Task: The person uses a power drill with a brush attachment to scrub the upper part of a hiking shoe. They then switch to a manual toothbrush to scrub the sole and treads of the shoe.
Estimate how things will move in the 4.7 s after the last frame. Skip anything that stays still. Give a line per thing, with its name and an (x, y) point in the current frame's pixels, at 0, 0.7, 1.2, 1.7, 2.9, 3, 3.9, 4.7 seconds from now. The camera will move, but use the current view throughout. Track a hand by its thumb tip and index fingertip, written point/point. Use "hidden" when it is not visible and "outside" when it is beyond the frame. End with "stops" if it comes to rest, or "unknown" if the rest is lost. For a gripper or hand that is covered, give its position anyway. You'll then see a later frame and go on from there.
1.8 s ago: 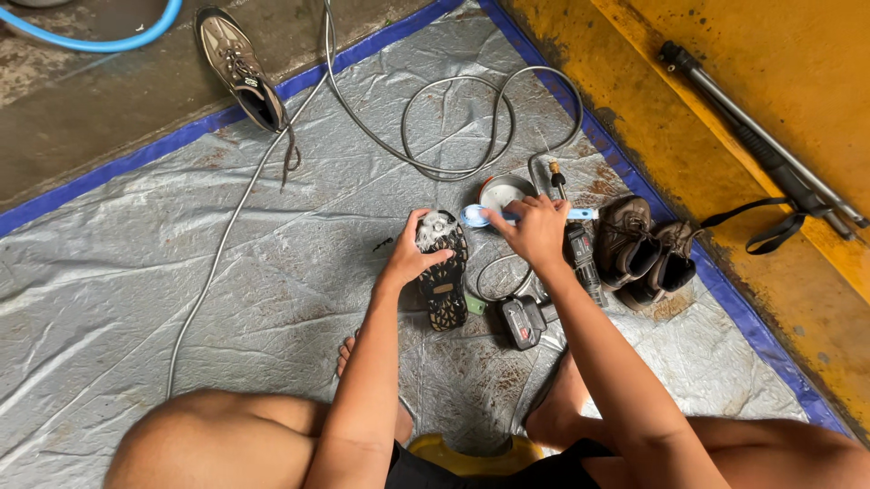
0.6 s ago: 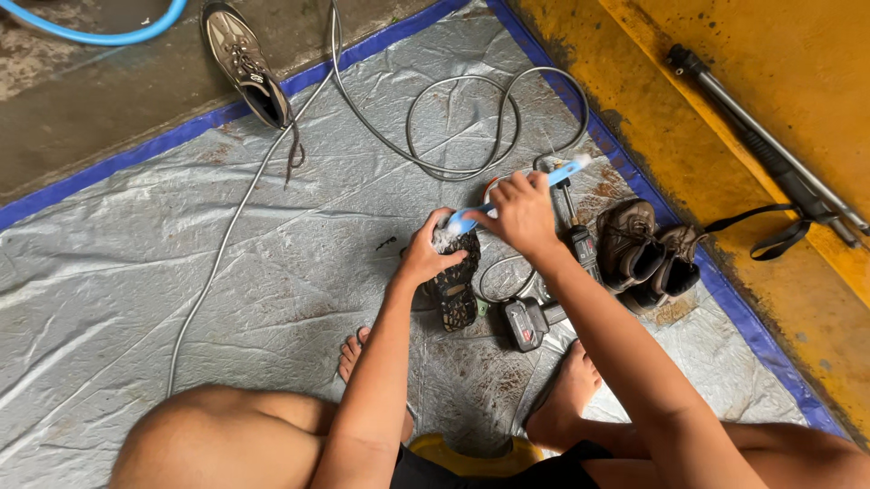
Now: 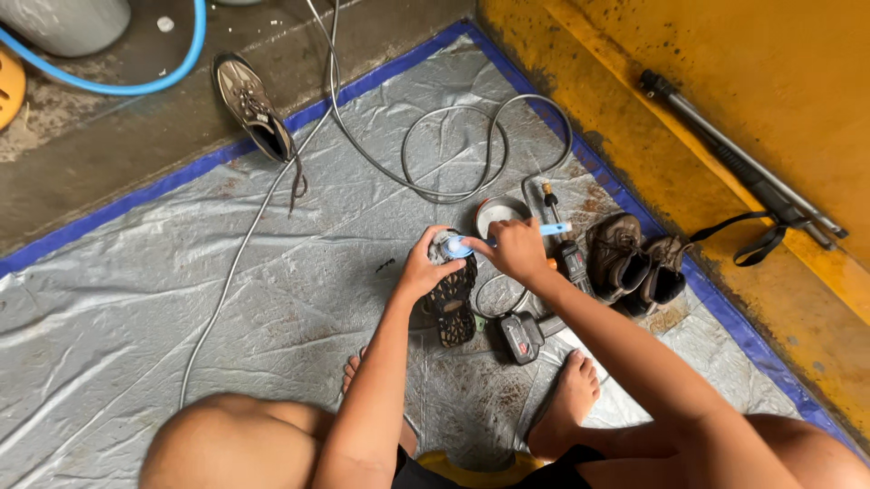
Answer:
brown hiking shoe with black treaded sole: (451, 289) (465, 270) (472, 245) (476, 236) (464, 235) (461, 235) (476, 237) (468, 232)
blue long-handled scrub brush: (506, 239) (535, 177) (541, 156) (571, 139) (572, 142) (574, 145) (520, 165) (539, 157)
left hand: (465, 264)/(450, 231) (486, 222)/(453, 184) (495, 197)/(466, 154) (495, 192)/(465, 142) (488, 202)/(466, 141) (487, 200)/(463, 141) (501, 203)/(483, 135) (489, 188)/(455, 128)
right hand: (464, 241)/(494, 241) (477, 190)/(513, 189) (475, 179)/(521, 174) (495, 156)/(543, 153) (493, 168)/(542, 159) (522, 145)/(558, 152) (483, 194)/(494, 170) (516, 155)/(511, 169)

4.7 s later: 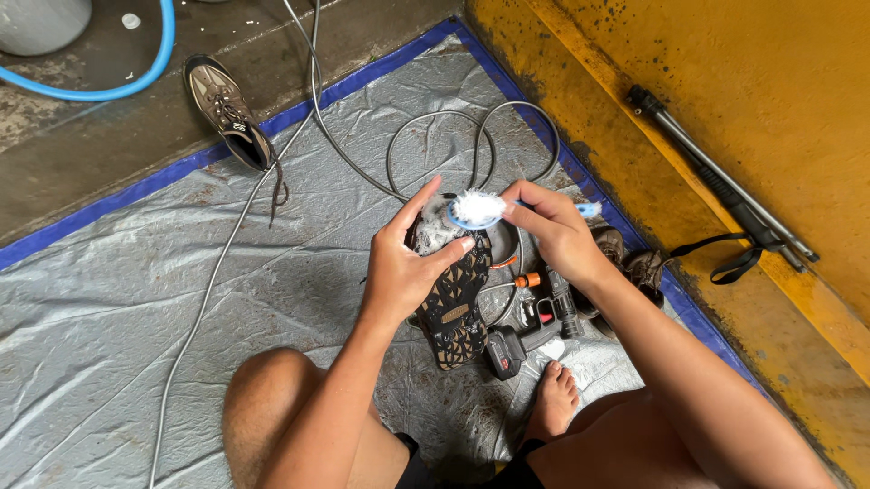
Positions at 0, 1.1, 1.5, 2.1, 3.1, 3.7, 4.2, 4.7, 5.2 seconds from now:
brown hiking shoe with black treaded sole: (450, 285) (452, 288) (448, 279) (440, 273) (430, 291) (428, 300) (436, 285) (439, 293) (466, 266)
blue long-handled scrub brush: (523, 209) (536, 209) (546, 208) (515, 207) (510, 205) (523, 197) (500, 230) (494, 254) (534, 220)
left hand: (472, 243)/(438, 176) (474, 244)/(442, 177) (469, 247)/(447, 190) (455, 254)/(428, 214) (452, 280)/(432, 244) (453, 285)/(436, 259) (456, 270)/(421, 227) (461, 274)/(432, 231) (488, 284)/(456, 207)
right hand: (500, 206)/(495, 219) (499, 206)/(494, 220) (498, 205)/(488, 178) (475, 222)/(447, 217) (467, 237)/(446, 239) (485, 240)/(458, 242) (457, 266)/(448, 213) (458, 287)/(471, 258) (501, 249)/(504, 224)

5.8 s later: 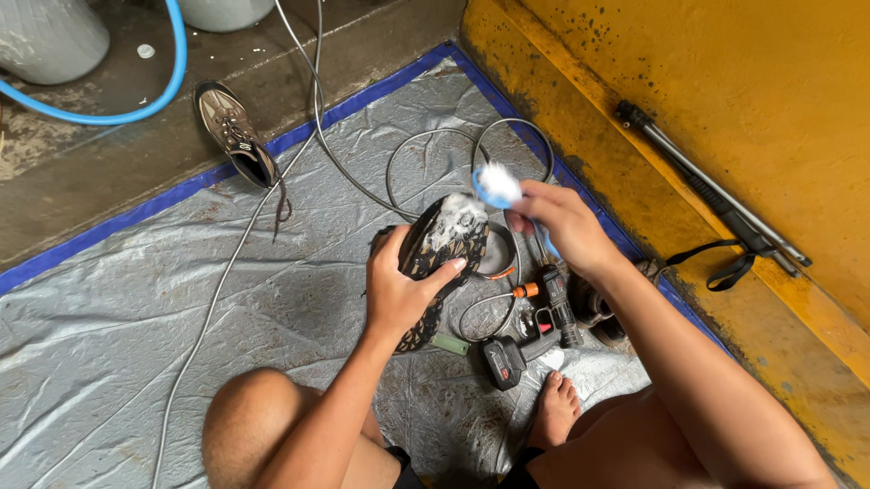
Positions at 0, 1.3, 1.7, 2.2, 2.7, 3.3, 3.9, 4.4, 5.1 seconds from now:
brown hiking shoe with black treaded sole: (430, 265) (356, 275) (357, 275) (353, 280) (357, 283) (361, 284) (382, 263) (378, 267) (372, 265)
blue long-handled scrub brush: (527, 217) (537, 240) (562, 221) (522, 253) (544, 232) (544, 230) (539, 216) (506, 229) (526, 214)
left hand: (460, 264)/(427, 238) (441, 281)/(427, 250) (441, 282)/(425, 251) (440, 284)/(422, 255) (440, 287)/(423, 257) (444, 283)/(424, 256) (454, 258)/(432, 238) (446, 250)/(423, 239) (446, 251)/(421, 234)
right hand: (520, 203)/(504, 209) (496, 261)/(460, 251) (511, 237)/(482, 219) (479, 276)/(453, 271) (496, 247)/(470, 238) (496, 244)/(474, 236) (497, 225)/(470, 212) (457, 241)/(436, 219) (474, 227)/(455, 219)

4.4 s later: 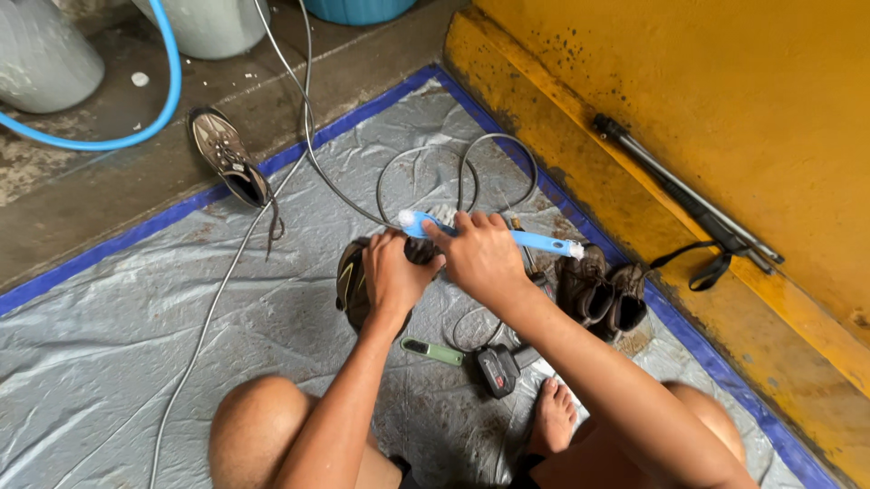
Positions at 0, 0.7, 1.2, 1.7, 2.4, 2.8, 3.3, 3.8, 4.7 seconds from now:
brown hiking shoe with black treaded sole: (370, 278) (364, 276) (369, 283) (370, 284) (370, 277) (414, 292) (422, 297) (420, 301) (433, 317)
blue long-handled scrub brush: (492, 236) (510, 221) (510, 229) (508, 239) (525, 220) (516, 224) (509, 232) (500, 239) (492, 254)
left hand: (436, 260)/(413, 250) (436, 261)/(411, 245) (439, 275)/(416, 260) (443, 273)/(420, 263) (443, 272)/(419, 257) (447, 275)/(423, 257) (438, 261)/(420, 253) (433, 262)/(414, 253) (446, 281)/(422, 268)
right hand: (445, 250)/(425, 230) (461, 235)/(443, 228) (471, 238)/(450, 236) (465, 252)/(446, 249) (478, 234)/(464, 232) (479, 232)/(457, 232) (479, 237)/(455, 231) (471, 248)/(442, 234) (463, 261)/(429, 257)

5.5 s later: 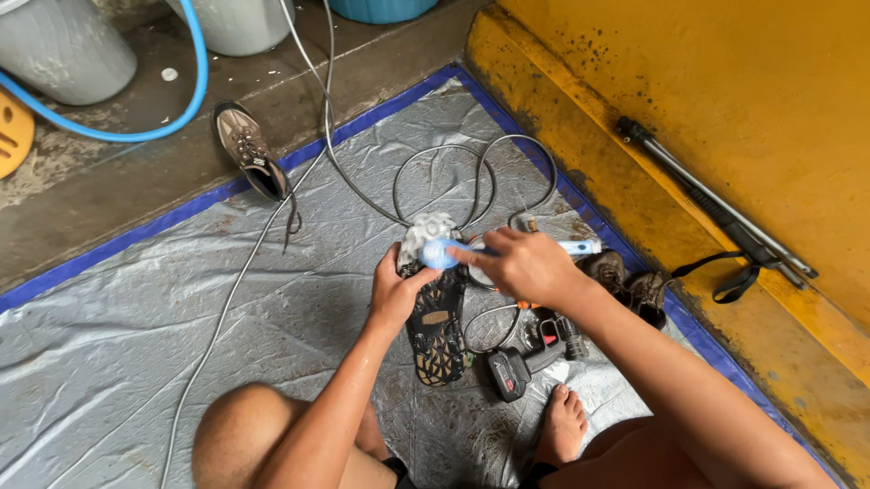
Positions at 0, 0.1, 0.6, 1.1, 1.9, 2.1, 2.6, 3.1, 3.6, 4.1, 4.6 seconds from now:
blue long-handled scrub brush: (513, 250) (512, 243) (520, 243) (518, 241) (521, 234) (517, 240) (504, 254) (523, 232) (536, 226) (529, 228) (530, 236)
right hand: (483, 263)/(456, 257) (484, 251)/(454, 244) (493, 253)/(460, 244) (493, 251)/(462, 246) (491, 240)/(463, 227) (489, 253)/(458, 243) (475, 265)/(443, 254) (493, 235)/(466, 218) (501, 233)/(474, 221) (497, 239)/(464, 226) (504, 252)/(472, 247)

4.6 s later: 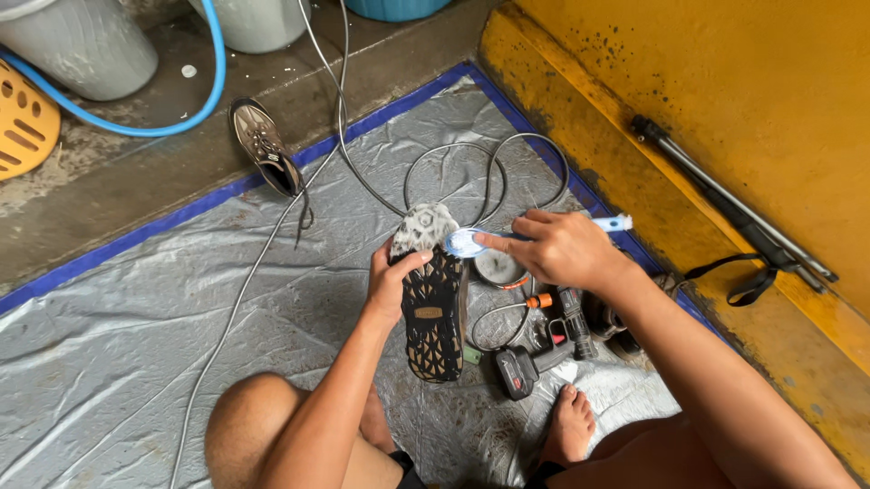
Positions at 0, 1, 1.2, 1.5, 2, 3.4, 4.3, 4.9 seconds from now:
brown hiking shoe with black treaded sole: (431, 293) (431, 291) (431, 290) (445, 297) (444, 304) (444, 308) (439, 294) (458, 278)
blue long-handled scrub brush: (538, 232) (533, 235) (541, 226) (515, 231) (509, 237) (502, 245) (499, 239) (497, 256)
left hand: (440, 254)/(429, 240) (438, 248)/(420, 238) (437, 249)/(421, 239) (458, 254)/(441, 245) (461, 258)/(440, 251) (468, 261)/(443, 262) (452, 256)/(429, 250) (431, 236)/(427, 224)
right hand: (511, 248)/(479, 243) (503, 248)/(473, 240) (508, 238)/(482, 229) (483, 239)/(455, 230) (477, 243)/(451, 230) (469, 253)/(447, 240) (475, 255)/(488, 208) (464, 270)/(452, 252)

